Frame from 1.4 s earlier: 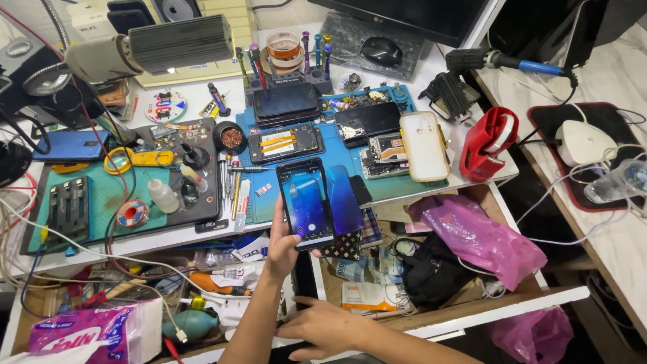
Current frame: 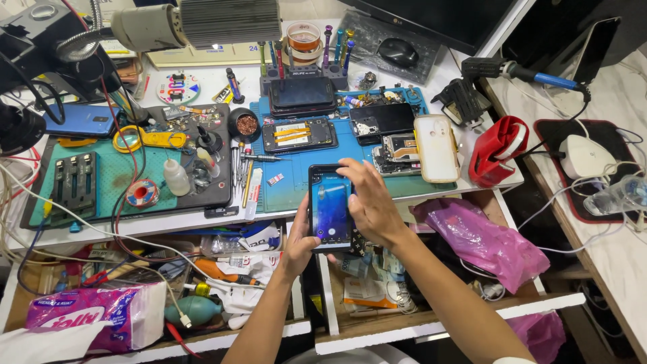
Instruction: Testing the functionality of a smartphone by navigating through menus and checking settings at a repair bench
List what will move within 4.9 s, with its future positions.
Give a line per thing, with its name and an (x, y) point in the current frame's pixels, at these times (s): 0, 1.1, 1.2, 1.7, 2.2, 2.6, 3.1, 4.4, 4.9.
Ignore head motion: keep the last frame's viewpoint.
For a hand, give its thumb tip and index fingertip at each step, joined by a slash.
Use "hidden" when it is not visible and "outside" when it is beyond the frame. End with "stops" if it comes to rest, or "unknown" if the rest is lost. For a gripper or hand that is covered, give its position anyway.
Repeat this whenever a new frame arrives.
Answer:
black smartphone with lit screen: (330, 207) (321, 199) (320, 200) (321, 201) (290, 192) (291, 193) (315, 201) (345, 218) (344, 217)
left hand: (319, 243)/(311, 189) (312, 239)/(301, 185) (311, 238)/(299, 186) (311, 236)/(300, 185) (275, 222)/(269, 183) (278, 222)/(269, 184) (298, 228)/(303, 190) (321, 236)/(335, 203) (320, 238)/(334, 202)
right hand: (352, 197)/(333, 171) (386, 234)/(367, 215) (389, 233)/(371, 214) (384, 232)/(372, 229) (390, 226)/(384, 229) (397, 215)/(398, 224) (388, 218)/(393, 239) (392, 229)/(369, 213) (382, 230)/(368, 209)

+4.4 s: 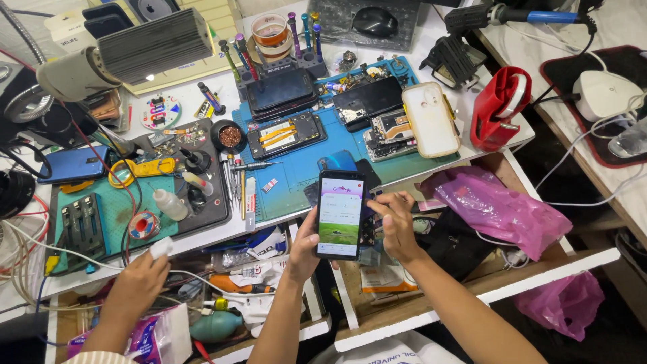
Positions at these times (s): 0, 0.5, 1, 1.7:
black smartphone with lit screen: (340, 214) (338, 214) (340, 213) (325, 211)
left hand: (316, 238)/(329, 200) (316, 241)/(326, 200) (320, 242)/(327, 201) (336, 235)/(304, 192)
right hand: (391, 217)/(366, 203) (381, 219)/(364, 199) (371, 227)/(356, 198) (364, 239)/(359, 212)

